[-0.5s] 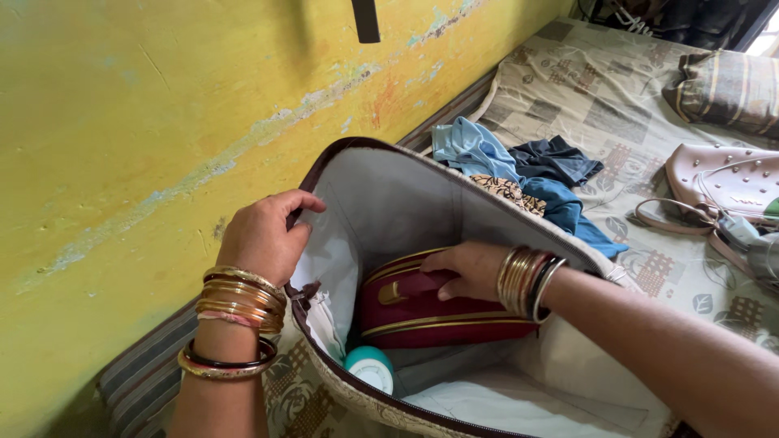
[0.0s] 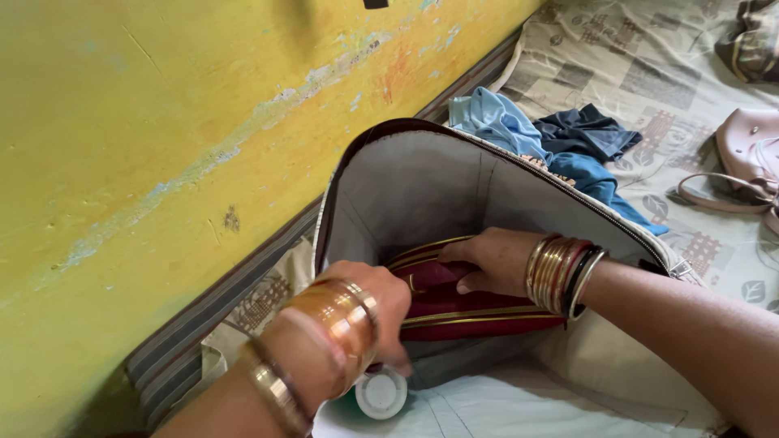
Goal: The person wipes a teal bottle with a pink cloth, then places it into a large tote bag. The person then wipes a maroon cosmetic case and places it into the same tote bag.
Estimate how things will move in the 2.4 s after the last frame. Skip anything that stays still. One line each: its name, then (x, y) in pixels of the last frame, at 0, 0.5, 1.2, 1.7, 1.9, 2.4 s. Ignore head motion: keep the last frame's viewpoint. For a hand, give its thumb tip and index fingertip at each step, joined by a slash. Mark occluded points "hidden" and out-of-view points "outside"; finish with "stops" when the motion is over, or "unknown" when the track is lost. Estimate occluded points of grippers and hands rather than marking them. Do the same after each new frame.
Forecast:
teal bottle with white cap: (376, 392) (378, 360) (341, 321) (358, 326) (343, 326) (342, 323)
maroon cosmetic case: (460, 296) (452, 298) (452, 313) (449, 310) (452, 304) (460, 304)
left hand: (395, 378)/(372, 337) (370, 368)/(372, 353) (299, 332)/(280, 306) (345, 314)/(341, 291) (321, 317)/(320, 300) (306, 334)/(331, 291)
right hand: (462, 290)/(441, 257) (454, 296)/(435, 266) (441, 313)/(432, 285) (433, 305)/(423, 276) (434, 284)/(430, 265) (450, 270)/(433, 230)

